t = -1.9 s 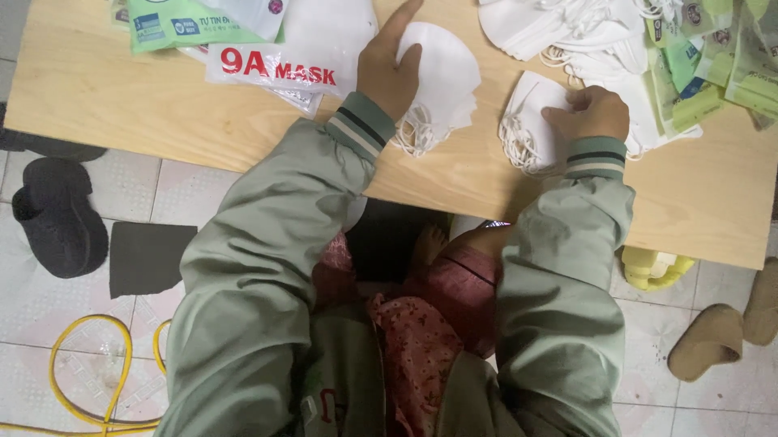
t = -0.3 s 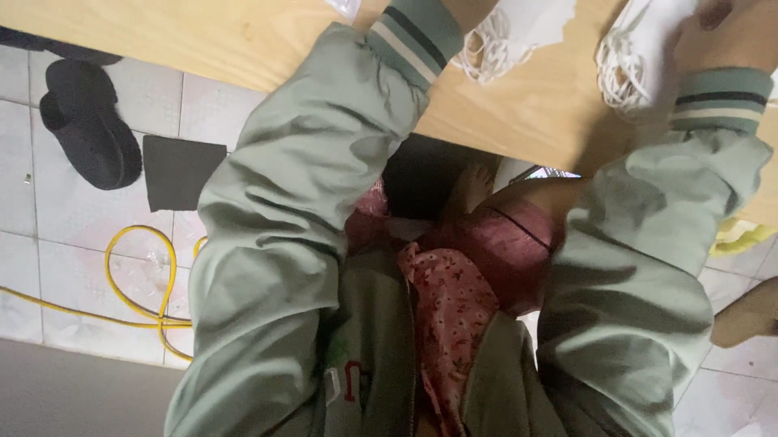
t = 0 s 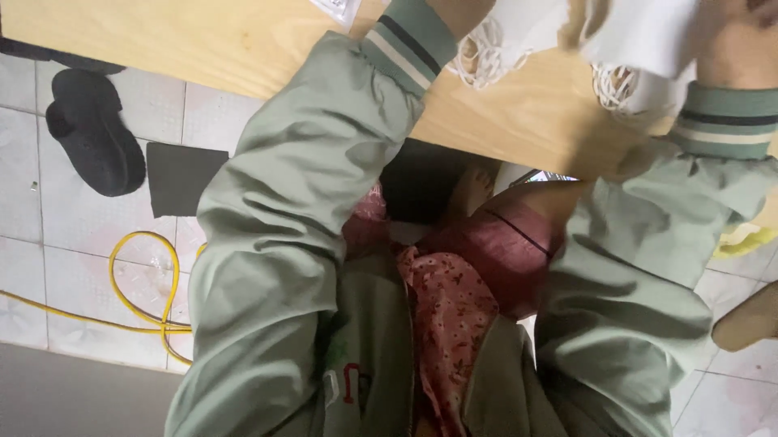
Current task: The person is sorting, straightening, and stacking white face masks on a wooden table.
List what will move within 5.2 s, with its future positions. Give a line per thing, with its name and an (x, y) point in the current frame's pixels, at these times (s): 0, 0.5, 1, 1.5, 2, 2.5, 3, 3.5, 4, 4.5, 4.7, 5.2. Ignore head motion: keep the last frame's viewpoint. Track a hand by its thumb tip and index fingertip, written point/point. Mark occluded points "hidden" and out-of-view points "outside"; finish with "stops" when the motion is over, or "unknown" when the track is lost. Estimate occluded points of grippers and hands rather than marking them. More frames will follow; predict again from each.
white face mask: (638, 30) outside outside outside hidden hidden hidden hidden hidden hidden hidden hidden
white face mask: hidden hidden (659, 22) (609, 52) outside outside outside outside hidden hidden hidden hidden
white face mask: hidden hidden hidden (683, 11) (683, 11) (656, 25) (657, 26) outside (517, 8) (592, 3) (515, 15) (496, 37)
white face mask: hidden hidden hidden hidden hidden hidden hidden hidden outside outside outside (763, 27)
right hand: outside/(726, 9) outside (674, 27)/(704, 3) (648, 34)/(692, 19) outside (670, 36)/(723, 7) (705, 28)/(720, 16) outside outside outside outside (694, 49)/(737, 26)

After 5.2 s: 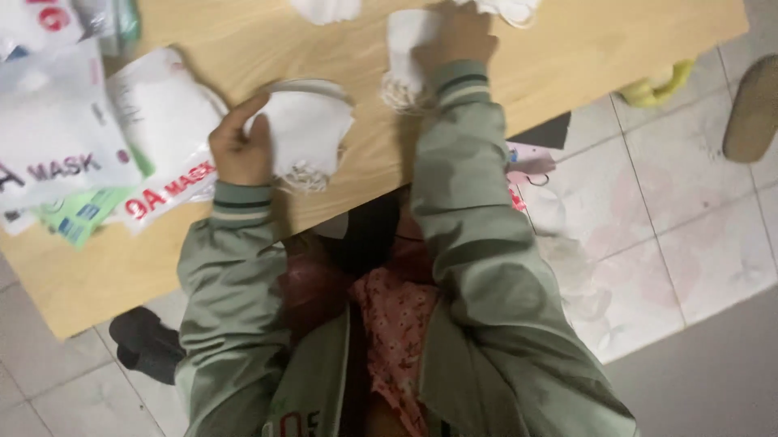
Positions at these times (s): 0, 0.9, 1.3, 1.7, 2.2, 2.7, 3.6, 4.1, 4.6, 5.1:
white face mask: (411, 44) (408, 38) (322, 110) (298, 121) (292, 118) (284, 117) (290, 106) (291, 120) (297, 118) (297, 118)
white face mask: hidden hidden (424, 49) (424, 49) (424, 49) (424, 49) (424, 49) (424, 49) (391, 54) (384, 44)
left hand: (260, 115)/(263, 97) (272, 108)/(276, 96) (255, 89)/(281, 100) (251, 95)/(260, 93) (232, 99)/(240, 87) (224, 92)/(245, 99) (199, 95)/(225, 108) (239, 98)/(243, 88) (254, 105)/(228, 69) (254, 104)/(259, 86)
right hand: (425, 48)/(441, 14) (416, 18)/(415, 9) (317, 62)/(327, 64) (308, 94)/(308, 69) (319, 101)/(319, 80) (297, 75)/(314, 94) (311, 60)/(306, 70) (341, 35)/(336, 33) (398, 51)/(416, 8) (399, 28)/(392, 13)

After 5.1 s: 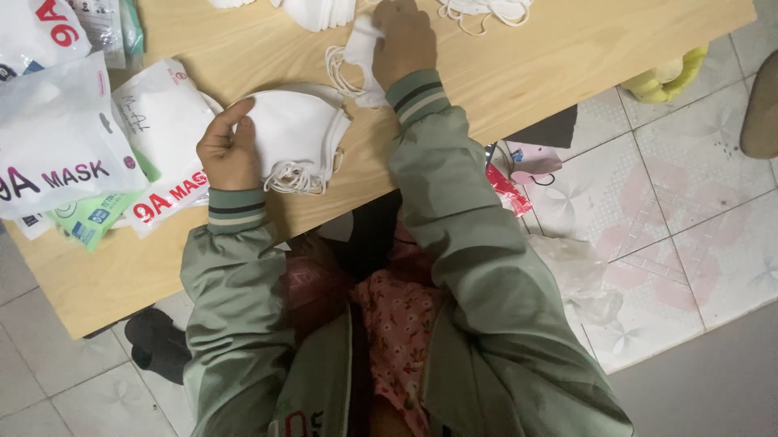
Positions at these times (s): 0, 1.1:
right hand: (387, 37)/(379, 23) (389, 24)/outside

